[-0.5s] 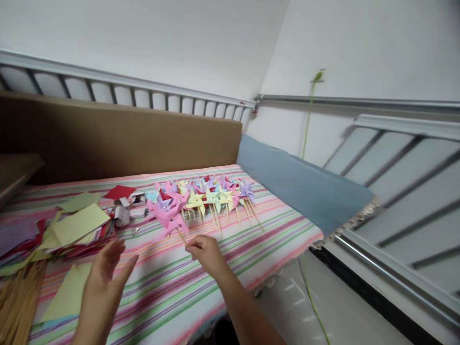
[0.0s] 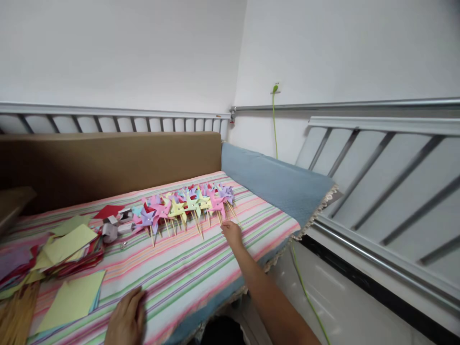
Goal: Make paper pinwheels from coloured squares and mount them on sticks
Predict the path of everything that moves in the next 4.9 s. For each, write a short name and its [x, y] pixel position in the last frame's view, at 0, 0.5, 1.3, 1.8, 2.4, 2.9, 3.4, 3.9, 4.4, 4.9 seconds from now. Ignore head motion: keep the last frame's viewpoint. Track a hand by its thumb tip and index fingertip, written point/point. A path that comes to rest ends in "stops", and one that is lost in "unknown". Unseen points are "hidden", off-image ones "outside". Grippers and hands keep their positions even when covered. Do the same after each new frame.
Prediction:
yellow pinwheel paper square: [74, 300] [74, 300] [74, 300] [74, 300] [74, 300] [77, 298] [81, 295] [78, 290] [98, 305] outside
left hand: [144, 303]/[144, 292] [142, 304]/[146, 291] [142, 306]/[146, 292] [142, 306]/[149, 293] [85, 335]/[88, 311] [81, 322]/[86, 296] [81, 315]/[82, 306] [65, 305]/[68, 307] [86, 334]/[93, 331] outside
right hand: [220, 224]/[221, 223] [221, 222]/[223, 221] [222, 218]/[223, 218] [223, 229]/[223, 226] [181, 282]/[179, 281] [182, 282]/[179, 280] [182, 282]/[178, 281] [181, 285]/[177, 282] [147, 295]/[130, 315] outside

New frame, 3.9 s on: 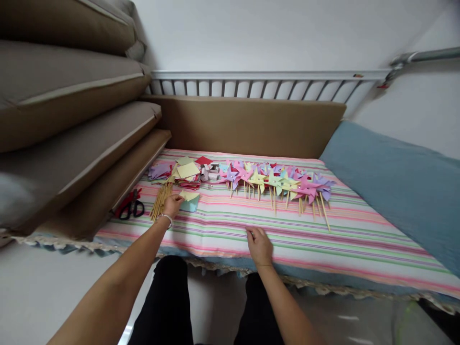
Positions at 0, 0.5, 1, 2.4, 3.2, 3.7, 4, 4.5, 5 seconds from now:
yellow pinwheel paper square: [189, 196] [204, 207] [218, 237] [199, 256] [206, 249] [210, 257] [214, 260] [209, 266] [220, 271]
left hand: [184, 199]/[185, 201] [199, 216]/[202, 217] [184, 249]/[188, 234] [201, 266]/[201, 249] [210, 268]/[210, 248] [211, 279]/[212, 256] [213, 284]/[212, 260] [218, 296]/[216, 265] [222, 290]/[222, 263]
right hand: [249, 231]/[245, 228] [232, 219]/[218, 224] [222, 245]/[221, 236] [225, 309]/[207, 290] [217, 287]/[214, 288] [218, 273]/[215, 274] [221, 272]/[220, 275] [220, 274]/[220, 279] [227, 283]/[235, 243]

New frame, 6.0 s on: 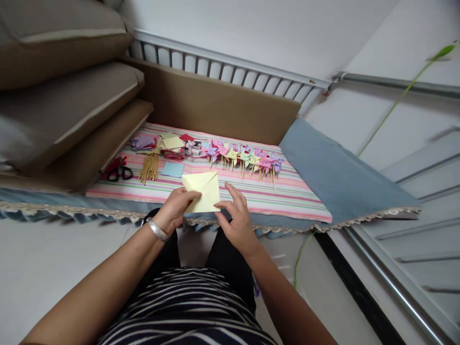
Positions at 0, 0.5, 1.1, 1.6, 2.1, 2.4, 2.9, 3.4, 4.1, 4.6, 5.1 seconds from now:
yellow pinwheel paper square: [202, 191] [210, 196] [216, 203] [217, 204] [221, 211] [223, 214] [226, 208] [216, 204] [211, 202] [211, 202] [215, 207]
left hand: [204, 195]/[204, 192] [211, 203]/[211, 200] [219, 210]/[220, 207] [220, 210]/[222, 209] [215, 218]/[217, 216] [215, 221]/[218, 221] [217, 207]/[216, 199] [217, 206]/[217, 203] [210, 203]/[207, 204] [210, 203]/[208, 204] [215, 208]/[214, 207]
right hand: [221, 212]/[215, 207] [219, 205]/[217, 206] [222, 209]/[219, 209] [222, 208]/[220, 208] [227, 207]/[232, 185] [220, 216]/[215, 192] [224, 205]/[225, 186] [218, 200]/[222, 185] [225, 214]/[220, 214] [231, 215]/[222, 212] [224, 208]/[223, 205]

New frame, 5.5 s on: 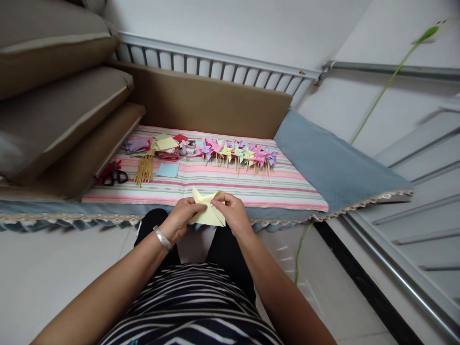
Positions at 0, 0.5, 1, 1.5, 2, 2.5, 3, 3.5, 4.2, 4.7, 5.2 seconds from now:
left hand: [209, 207]/[208, 205] [210, 207]/[210, 205] [211, 208]/[211, 205] [207, 206]/[208, 203] [209, 206]/[209, 205] [201, 201]/[199, 203] [203, 202]/[200, 204] [209, 209]/[207, 209] [209, 212]/[209, 211] [210, 211]/[209, 211] [210, 220]/[210, 220]
right hand: [213, 200]/[214, 202] [211, 200]/[214, 204] [213, 200]/[215, 202] [217, 197]/[223, 187] [211, 203]/[220, 187] [221, 217]/[215, 209] [215, 217]/[210, 217] [213, 211]/[212, 211] [213, 210]/[211, 211] [213, 210]/[211, 211] [214, 216]/[208, 191]

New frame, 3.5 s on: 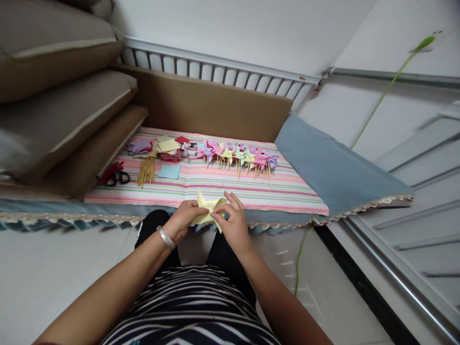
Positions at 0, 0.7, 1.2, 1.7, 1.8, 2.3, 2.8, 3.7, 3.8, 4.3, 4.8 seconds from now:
left hand: [211, 211]/[208, 210] [210, 214]/[210, 213] [212, 213]/[211, 212] [212, 222]/[211, 221] [212, 222]/[211, 222] [213, 209]/[213, 208] [207, 204]/[205, 205] [203, 204]/[201, 206] [203, 205]/[201, 205] [211, 212]/[208, 212] [211, 213]/[210, 212]
right hand: [214, 213]/[214, 213] [214, 212]/[213, 212] [214, 212]/[213, 212] [215, 218]/[210, 193] [216, 218]/[209, 193] [215, 206]/[221, 187] [216, 207]/[221, 190] [217, 218]/[212, 216] stops

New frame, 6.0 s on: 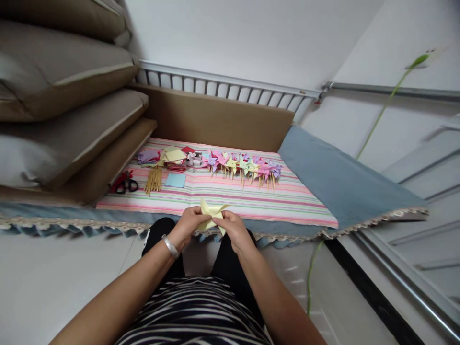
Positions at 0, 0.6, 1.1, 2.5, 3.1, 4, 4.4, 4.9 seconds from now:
yellow pinwheel paper square: [212, 217] [201, 203] [174, 157] [193, 166] [195, 168] stops
left hand: [213, 217]/[211, 216] [203, 200]/[203, 201] [177, 156]/[175, 156] [194, 165]/[193, 166] [197, 167]/[196, 168] [200, 166]/[200, 166] stops
right hand: [212, 218]/[213, 217] [204, 202]/[203, 200] [197, 171]/[196, 171] [206, 165]/[207, 166] [206, 167]/[205, 167] [201, 170]/[200, 170] stops

